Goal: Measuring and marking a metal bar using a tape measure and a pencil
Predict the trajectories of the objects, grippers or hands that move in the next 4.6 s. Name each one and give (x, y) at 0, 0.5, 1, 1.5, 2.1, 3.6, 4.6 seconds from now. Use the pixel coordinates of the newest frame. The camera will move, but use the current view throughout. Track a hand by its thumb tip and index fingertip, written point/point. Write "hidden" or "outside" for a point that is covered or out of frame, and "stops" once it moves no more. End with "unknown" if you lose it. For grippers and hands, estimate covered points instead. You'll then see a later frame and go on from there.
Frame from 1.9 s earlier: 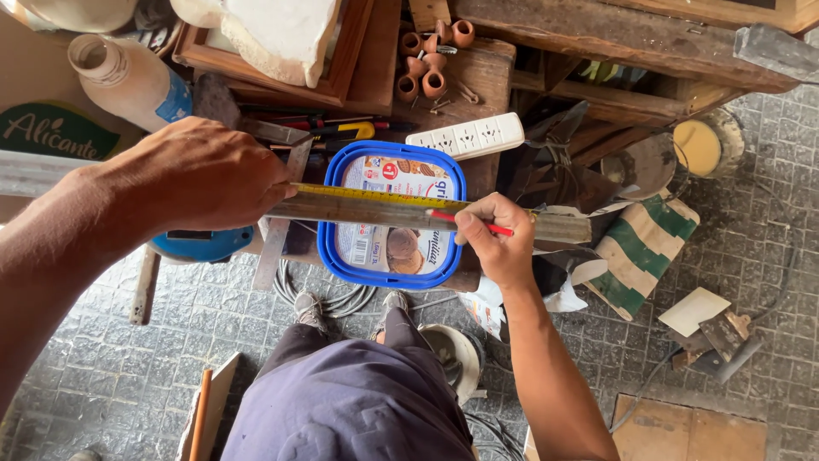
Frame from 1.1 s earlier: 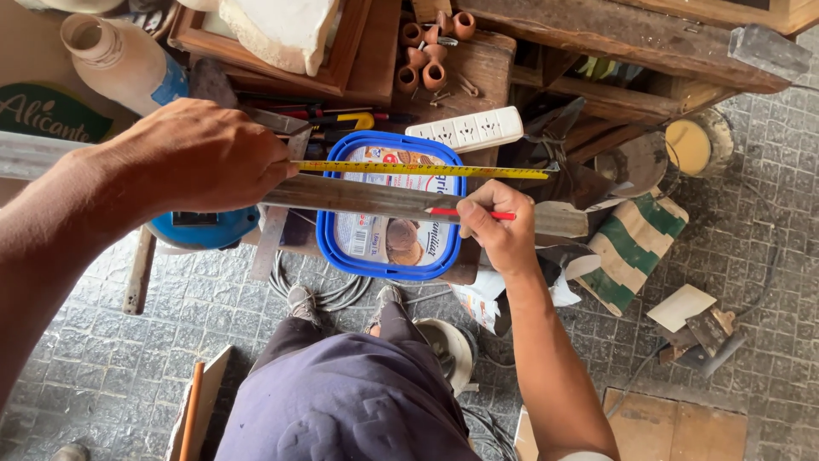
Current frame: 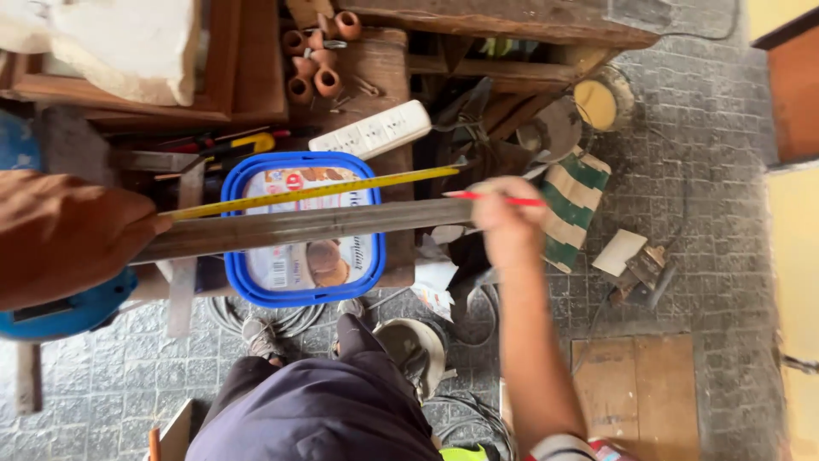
blue tape measure with yellow blade: (282, 197) (285, 192) (281, 193) (276, 193) (277, 193) (352, 221) (373, 218)
red pencil: (494, 199) (503, 195) (494, 192) (492, 195) (491, 194) (552, 207) (531, 201)
left hand: (163, 216)/(131, 239) (162, 216)/(135, 233) (155, 218)/(132, 237) (154, 217)/(136, 232) (154, 215)/(140, 227) (241, 230)/(192, 255) (295, 226)/(258, 239)
right hand: (482, 194)/(481, 198) (495, 185)/(491, 199) (487, 184)/(485, 197) (484, 183)/(481, 194) (481, 182)/(477, 195) (535, 201)/(538, 190) (510, 195)/(514, 187)

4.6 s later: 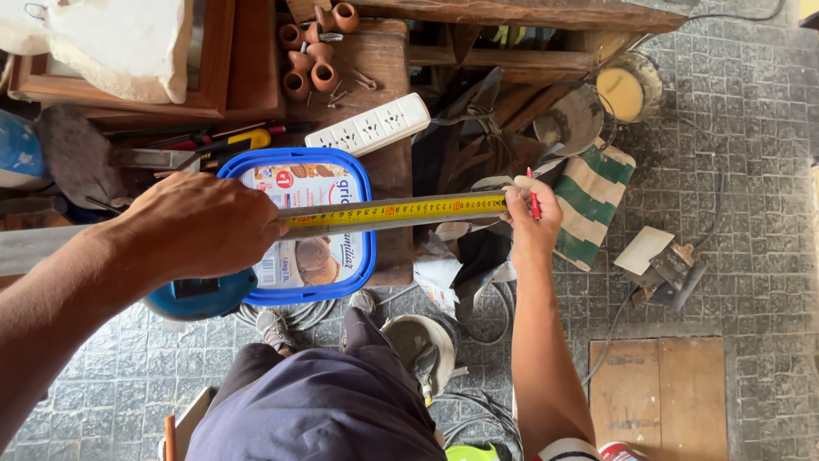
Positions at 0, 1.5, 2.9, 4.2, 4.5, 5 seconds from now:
blue tape measure with yellow blade: (365, 214) (276, 208) (275, 210) (150, 224) (153, 225) (161, 226)
red pencil: (534, 196) (473, 181) (472, 179) (350, 184) stops
left hand: (279, 223)/(244, 235) (149, 220)/(118, 245) (134, 221)/(85, 248) outside (8, 245)/outside (7, 249)/outside
right hand: (511, 190)/(516, 181) (449, 189)/(446, 187) (449, 190)/(447, 187) (321, 204)/(326, 199) stops

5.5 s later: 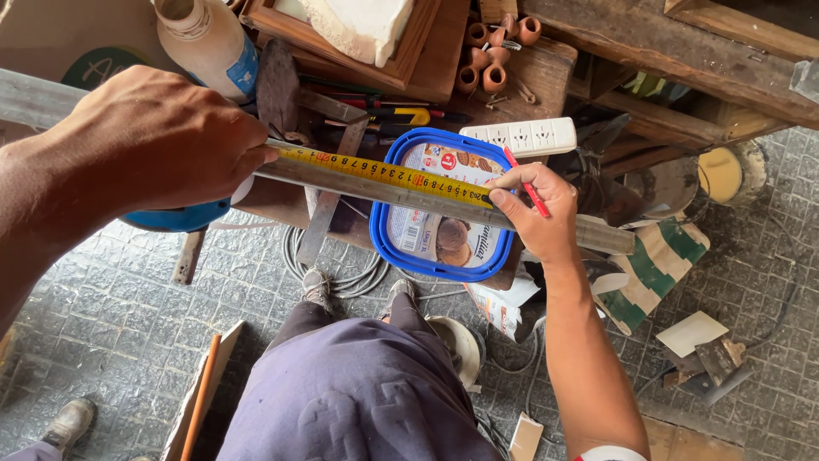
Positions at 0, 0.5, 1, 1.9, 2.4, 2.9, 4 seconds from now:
blue tape measure with yellow blade: (365, 168) (366, 141) (366, 129) (363, 132) (359, 133) (364, 132) (269, 135)
red pencil: (526, 183) (591, 154) (462, 202) (451, 188) (449, 192) (452, 190) (474, 159)
left hand: (246, 145)/(210, 161) (258, 136)/(212, 146) (259, 128)/(213, 145) (259, 132)/(211, 145) (258, 131)/(210, 148) (261, 132)/(214, 145) (153, 117)/(117, 130)
right hand: (492, 191)/(499, 188) (603, 187)/(557, 158) (455, 193)/(454, 202) (444, 178)/(442, 190) (441, 184)/(443, 198) (447, 177)/(449, 191) (447, 179)/(453, 154)

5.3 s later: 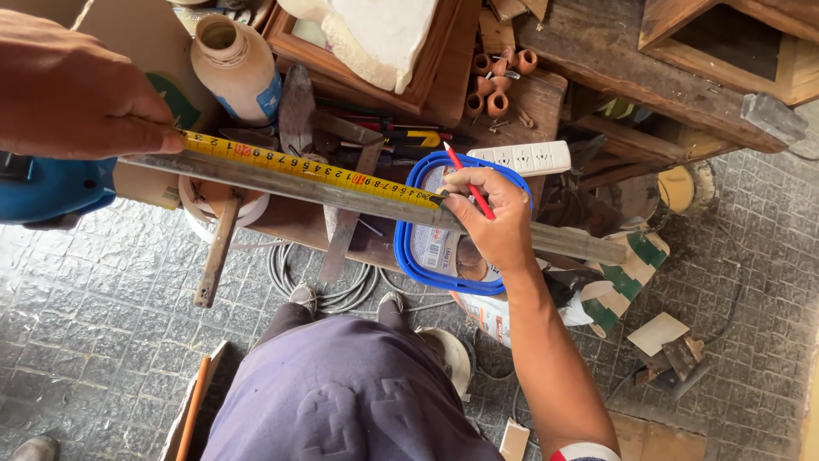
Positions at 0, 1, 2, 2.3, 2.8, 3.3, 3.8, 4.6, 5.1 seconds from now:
blue tape measure with yellow blade: (288, 164) (286, 164) (272, 166) (271, 166) (263, 165) (291, 67) (298, 74) (298, 72) (291, 78)
red pencil: (468, 181) (399, 233) (341, 207) (339, 205) (334, 206) (350, 186) (337, 188) (332, 196) (329, 307)
left hand: (184, 145)/(151, 145) (182, 143)/(137, 141) (172, 137)/(169, 154) (175, 135)/(169, 153) (174, 142)/(152, 156) (163, 101)/(131, 104) (165, 103)/(141, 107) (162, 101)/(127, 114) (155, 108)/(100, 140)
right hand: (447, 197)/(450, 181) (399, 225)/(398, 235) (334, 200)/(332, 200) (332, 199)/(330, 200) (326, 193)/(326, 200) (345, 181)/(338, 184) (330, 174)/(330, 185) (325, 177)/(325, 189) (320, 316)/(314, 308)

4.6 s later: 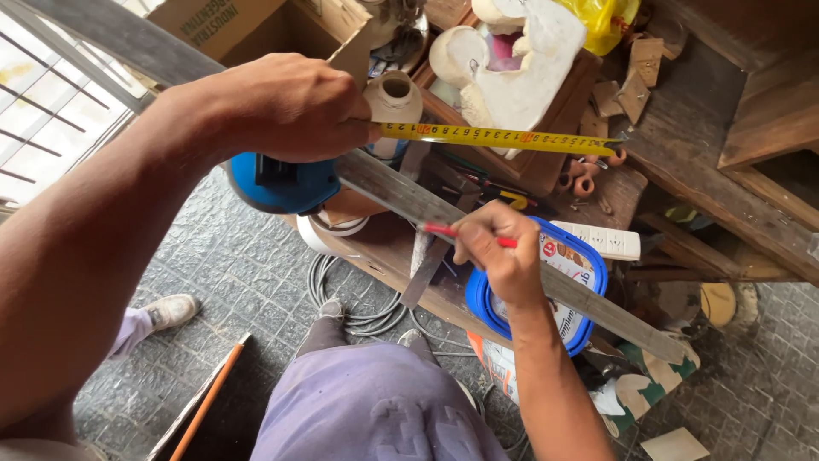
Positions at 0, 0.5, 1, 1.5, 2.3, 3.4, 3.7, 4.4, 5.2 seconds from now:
blue tape measure with yellow blade: (480, 136) (453, 133) (464, 323) (430, 368) (474, 326) (473, 312) (475, 313) (464, 319) (382, 280)
red pencil: (468, 236) (441, 329) (581, 382) (629, 385) hidden (623, 348) (631, 346) (559, 313) (519, 265)
left hand: (376, 134)/(338, 135) (355, 135)/(307, 149) (393, 327)/(368, 333) (442, 345)/(433, 354) (503, 288)/(492, 215) (498, 272)/(487, 221) (499, 269)/(488, 220) (492, 275)/(496, 223) (397, 239)/(380, 166)
right hand: (470, 220)/(462, 228) (434, 335)/(427, 326) (581, 368)/(569, 377) (630, 361)/(603, 363) (605, 313)/(608, 309) (616, 317)/(603, 313) (622, 314)/(609, 309) (554, 290)/(537, 274) (600, 227)/(504, 252)

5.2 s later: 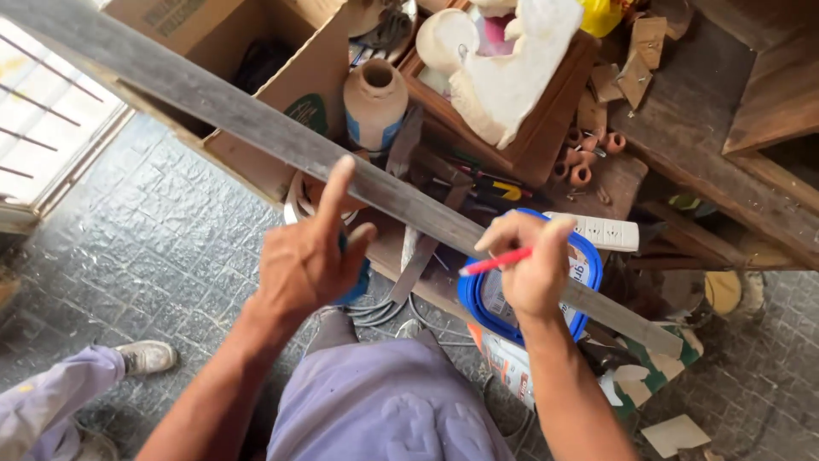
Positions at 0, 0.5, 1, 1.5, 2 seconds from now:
blue tape measure with yellow blade: (354, 279) (339, 269) hidden hidden hidden
red pencil: (496, 261) (464, 217) (462, 213) (464, 212) (450, 221)
left hand: (371, 236)/(349, 160) (358, 224)/(344, 155) stops
right hand: (579, 222)/(482, 248) (445, 203)/(439, 202) (443, 203)/(436, 202) (443, 196)/(435, 198) (429, 214)/(426, 219)

